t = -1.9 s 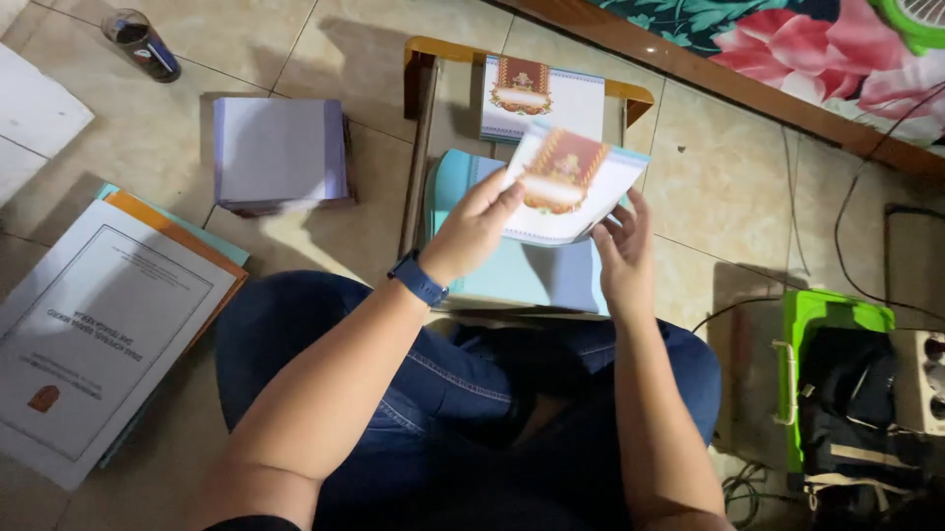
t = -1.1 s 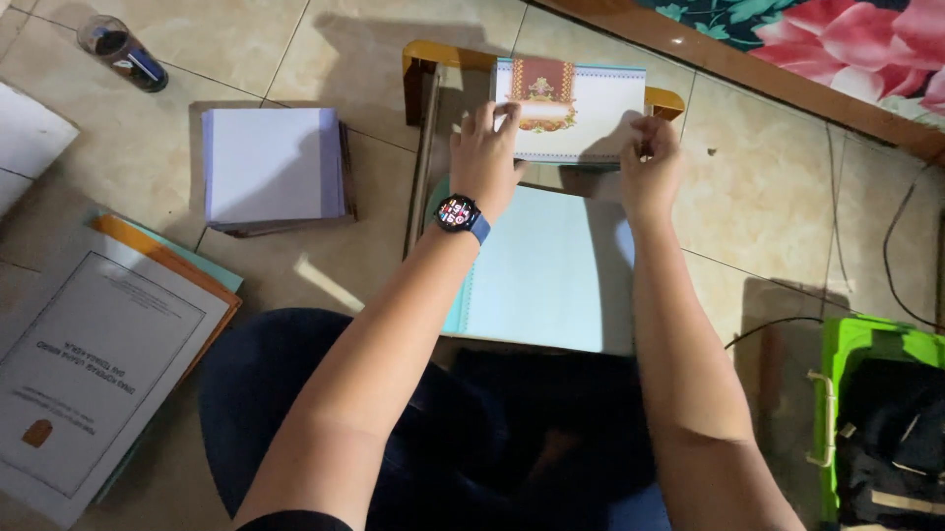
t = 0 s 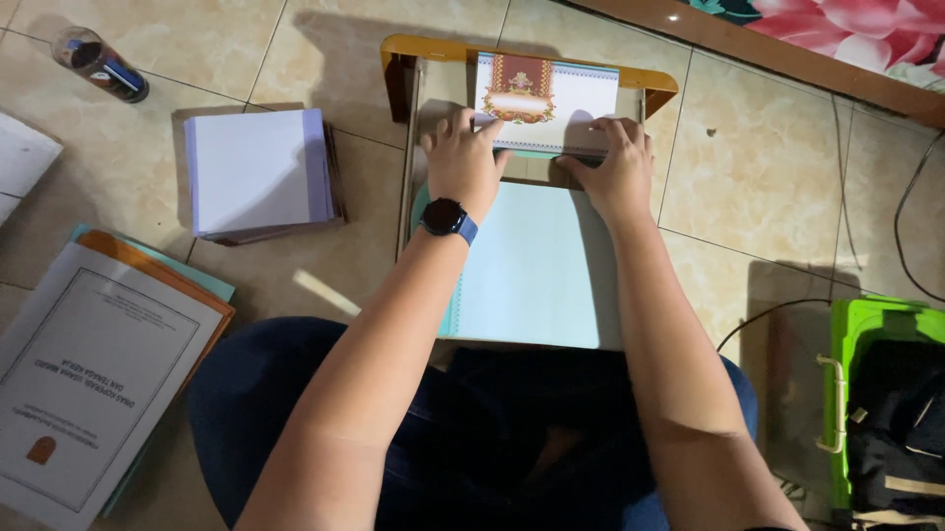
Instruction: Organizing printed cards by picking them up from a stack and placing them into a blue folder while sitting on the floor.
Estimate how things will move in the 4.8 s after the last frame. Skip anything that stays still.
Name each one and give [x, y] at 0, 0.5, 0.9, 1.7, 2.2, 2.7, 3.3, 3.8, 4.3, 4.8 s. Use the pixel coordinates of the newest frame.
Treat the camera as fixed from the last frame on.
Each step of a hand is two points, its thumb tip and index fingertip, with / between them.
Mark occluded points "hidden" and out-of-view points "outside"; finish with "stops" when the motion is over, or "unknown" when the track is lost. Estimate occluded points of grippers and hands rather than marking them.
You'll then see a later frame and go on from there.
white and teal printed card with maroon ornament: [524, 261] [524, 261] [524, 261] [524, 261] [524, 261] [524, 261] [526, 281] [521, 277] [536, 275] [510, 279]
left hand: [509, 154]/[499, 126] [513, 133]/[519, 112] [544, 330]/[559, 313] [550, 332]/[561, 288] [498, 277]/[495, 242] [461, 240]/[409, 204] [466, 266]/[440, 205] [542, 315]/[546, 272] [533, 318]/[532, 280] [500, 249]/[500, 225]
right hand: [563, 162]/[595, 127] [604, 268]/[612, 253] [577, 282]/[603, 271] [576, 292]/[596, 271] [608, 286]/[632, 255] [602, 281]/[634, 253] [598, 280]/[636, 251] [595, 284]/[632, 257] [638, 281]/[582, 276] [521, 329]/[534, 289]

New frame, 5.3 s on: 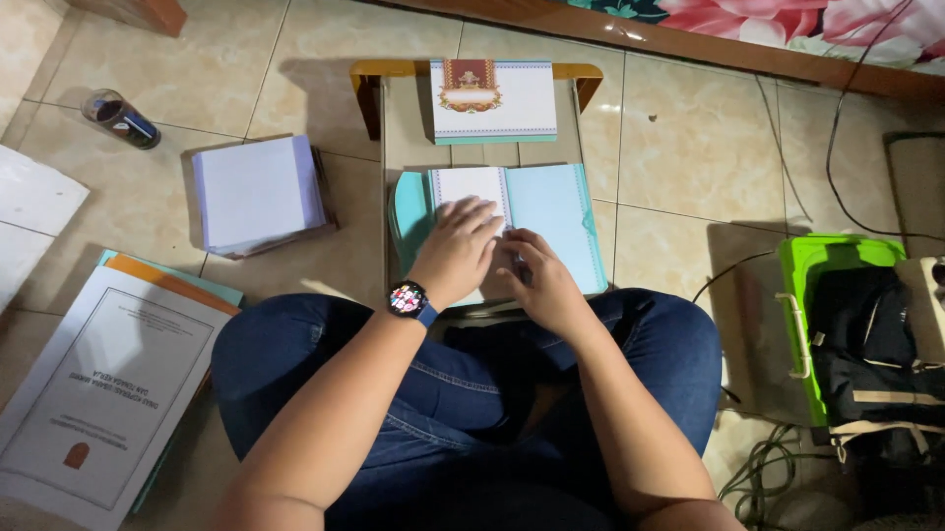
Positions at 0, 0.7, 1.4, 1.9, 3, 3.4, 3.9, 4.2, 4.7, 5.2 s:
white and teal printed card with maroon ornament: [467, 230] [449, 243] [443, 243] [441, 245] [447, 250] [449, 249] [449, 247] [442, 245] stops
left hand: [492, 241]/[505, 216] [496, 248]/[499, 211] [493, 244]/[489, 204] [494, 242]/[491, 203] [495, 244]/[491, 204] [498, 244]/[492, 203] [498, 245]/[491, 205] [497, 244]/[491, 204] [496, 246]/[492, 205] [481, 238]/[483, 196]
right hand: [497, 275]/[503, 249] [522, 270]/[508, 226] [512, 241]/[501, 199] [511, 249]/[499, 206] [517, 268]/[511, 223] [521, 282]/[517, 234] [507, 226]/[507, 184] [510, 228]/[511, 188] [514, 306]/[519, 272] [543, 255]/[535, 238]

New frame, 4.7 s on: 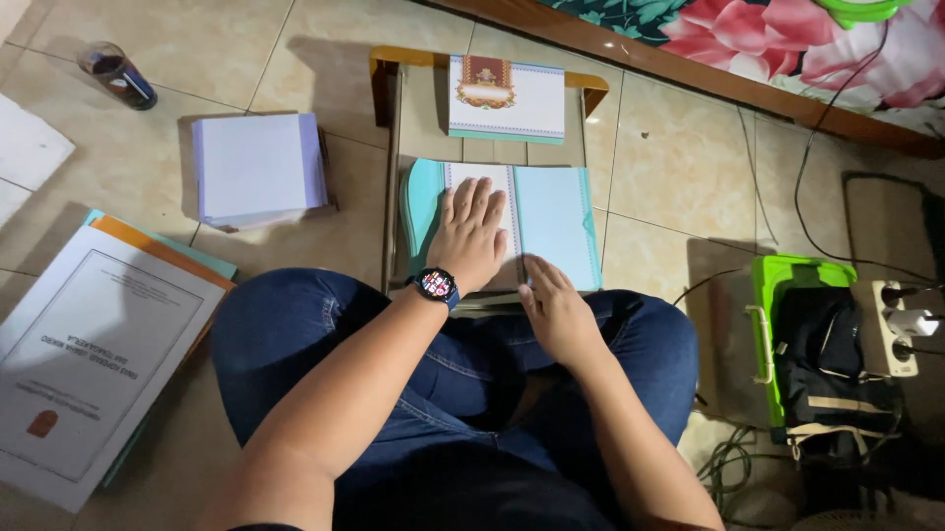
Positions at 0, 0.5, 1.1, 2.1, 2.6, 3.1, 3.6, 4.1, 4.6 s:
white and teal printed card with maroon ornament: [477, 226] [478, 225] [477, 215] [505, 208] [487, 222] [476, 227] stops
left hand: [504, 232]/[501, 193] [490, 223]/[494, 183] [489, 219]/[499, 169] [469, 206]/[459, 156] [498, 231]/[499, 199] [493, 229]/[500, 179] [494, 228]/[488, 189] stops
right hand: [521, 289]/[524, 258] [548, 243]/[539, 228] [522, 255]/[530, 266] [532, 239]/[554, 217] [523, 242]/[535, 218] [509, 279]/[516, 243] [527, 249]/[505, 213] [513, 213]/[493, 174] [523, 261]/[502, 224]

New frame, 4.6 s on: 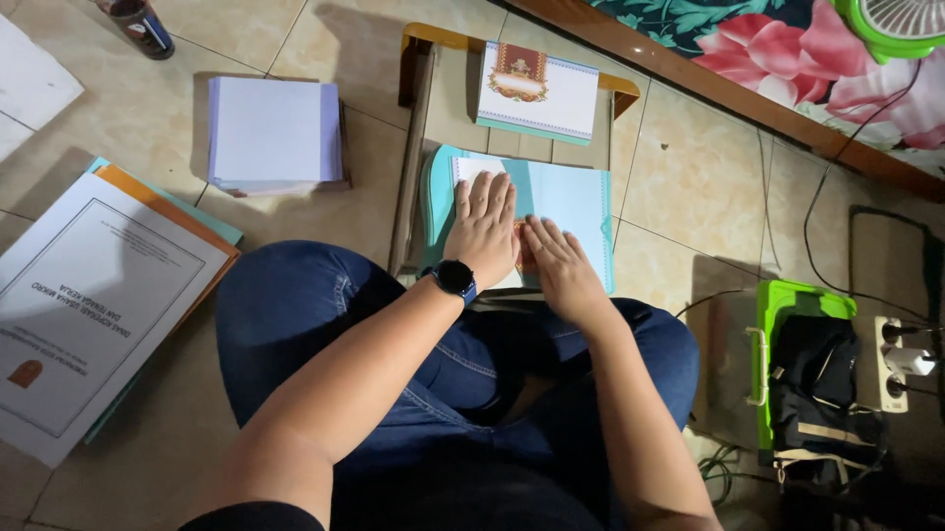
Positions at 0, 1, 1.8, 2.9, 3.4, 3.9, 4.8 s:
white and teal printed card with maroon ornament: [493, 223] [494, 222] [513, 226] [495, 225] stops
left hand: [511, 230]/[511, 185] [514, 232]/[511, 185] [539, 252]/[550, 248] [530, 240]/[540, 221] [525, 233]/[525, 192] [519, 222]/[516, 184] [514, 220]/[512, 182]
right hand: [540, 265]/[524, 225] [548, 286]/[530, 246] [593, 238]/[580, 227] [546, 259]/[545, 254] [535, 271]/[540, 247] [536, 270]/[529, 230] [530, 268]/[526, 224]

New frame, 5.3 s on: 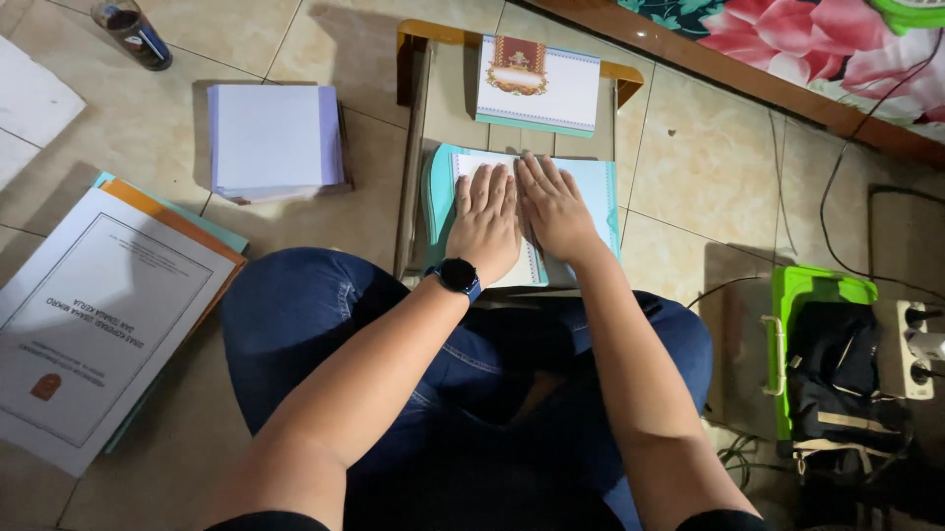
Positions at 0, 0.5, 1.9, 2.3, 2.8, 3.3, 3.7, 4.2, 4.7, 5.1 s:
white and teal printed card with maroon ornament: [498, 220] [495, 221] [577, 210] [577, 79] [556, 84] stops
white and teal printed card: [592, 199] [592, 199] [592, 199] [592, 199] [592, 199] [592, 199] [592, 199] [592, 199] [698, 225] [648, 222]
left hand: [514, 217]/[511, 177] [515, 220]/[512, 179] [536, 182]/[535, 187] [520, 118]/[512, 49] [510, 126]/[507, 86] [511, 129]/[502, 101] [545, 128]/[546, 104] [561, 252]/[563, 220] [562, 251]/[560, 221] [549, 243]/[549, 226]
right hand: [524, 201]/[520, 161] [535, 282]/[536, 236] [613, 238]/[619, 218] [620, 117]/[625, 114] [598, 119]/[612, 90] [593, 118]/[597, 105] [648, 153]/[650, 145] [616, 248]/[640, 236] [647, 252]/[635, 236] [609, 256]/[567, 229]

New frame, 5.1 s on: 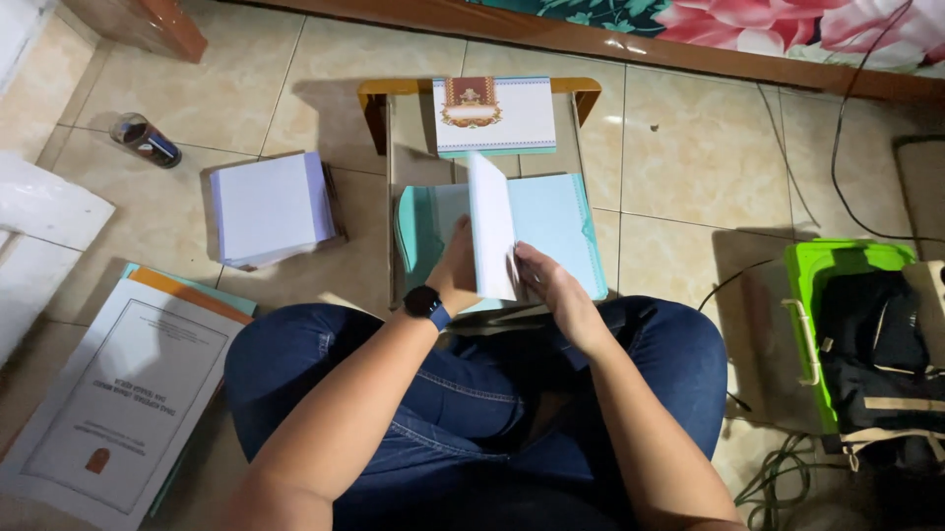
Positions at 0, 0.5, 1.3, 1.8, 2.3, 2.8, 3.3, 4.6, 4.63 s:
white and teal printed card: [486, 236] [468, 243] stops
left hand: [512, 258]/[511, 241] [480, 220]/[496, 203] [496, 237]/[497, 206] [493, 234]/[491, 202] stops
right hand: [556, 263]/[519, 242] [502, 297]/[504, 265] [514, 243]/[502, 211] [517, 238]/[508, 204] [510, 211]/[504, 177] [508, 227]/[507, 188] [509, 255]/[512, 213] [504, 238]/[503, 196] [502, 233]/[501, 192]

